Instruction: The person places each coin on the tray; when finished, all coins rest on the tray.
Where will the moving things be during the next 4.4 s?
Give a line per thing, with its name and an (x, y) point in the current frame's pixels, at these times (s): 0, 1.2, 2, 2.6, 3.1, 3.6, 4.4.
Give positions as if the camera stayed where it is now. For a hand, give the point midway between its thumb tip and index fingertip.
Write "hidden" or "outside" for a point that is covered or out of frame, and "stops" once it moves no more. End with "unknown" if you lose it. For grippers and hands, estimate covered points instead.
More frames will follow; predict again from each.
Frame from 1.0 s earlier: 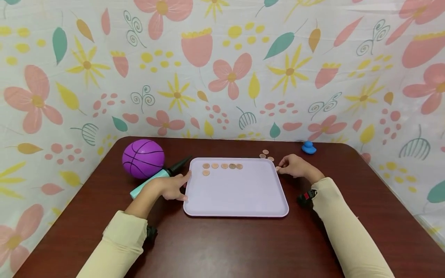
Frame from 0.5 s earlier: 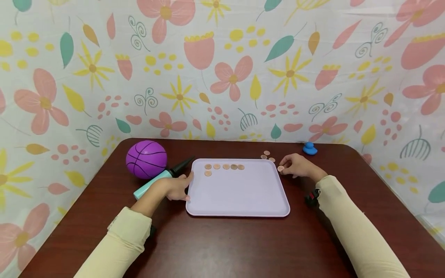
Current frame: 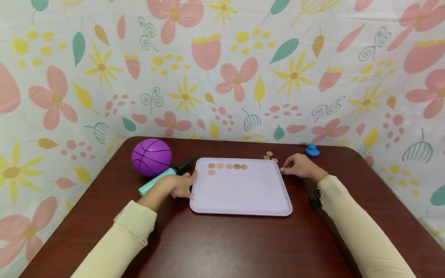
copper coin: (283, 170) (258, 164) (231, 171) (222, 173) stops
right hand: (290, 170) (264, 166) (238, 173) (229, 174) stops

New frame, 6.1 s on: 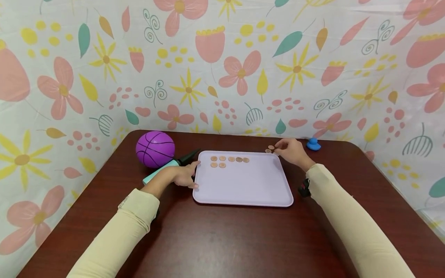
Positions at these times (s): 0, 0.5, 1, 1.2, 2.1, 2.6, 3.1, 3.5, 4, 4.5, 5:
copper coin: (276, 154) (276, 153) (277, 154) (277, 154) (279, 154) (280, 156) (278, 151) (268, 151) (255, 158) (242, 162) (234, 167)
right hand: (283, 149) (284, 153) (283, 154) (283, 154) (285, 155) (288, 157) (284, 152) (275, 152) (261, 158) (248, 163) (240, 167)

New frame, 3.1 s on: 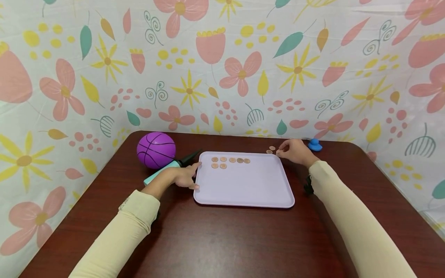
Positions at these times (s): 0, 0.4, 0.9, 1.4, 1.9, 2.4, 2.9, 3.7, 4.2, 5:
copper coin: (279, 152) (269, 152) (255, 159) (242, 162) (235, 167) stops
right hand: (285, 152) (275, 153) (262, 159) (249, 164) (241, 168) (238, 167) (238, 168) (241, 165) (255, 156) (277, 148)

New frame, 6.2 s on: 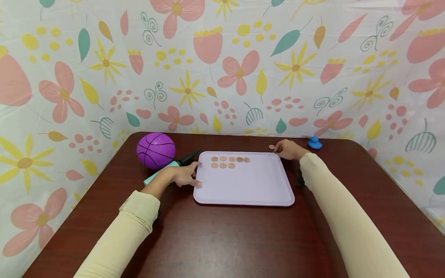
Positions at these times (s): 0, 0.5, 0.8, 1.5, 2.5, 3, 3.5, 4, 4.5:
dark copper coin: (275, 151) (278, 152) (279, 154) (280, 152) (251, 161) (241, 166) stops
right hand: (282, 154) (285, 153) (286, 155) (287, 153) (257, 161) (248, 166) (247, 167) (263, 154) (281, 146)

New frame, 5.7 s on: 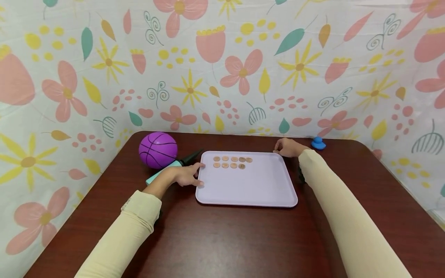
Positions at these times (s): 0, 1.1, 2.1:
copper coin: (276, 151) (279, 151) (264, 157)
right hand: (283, 152) (286, 152) (272, 159)

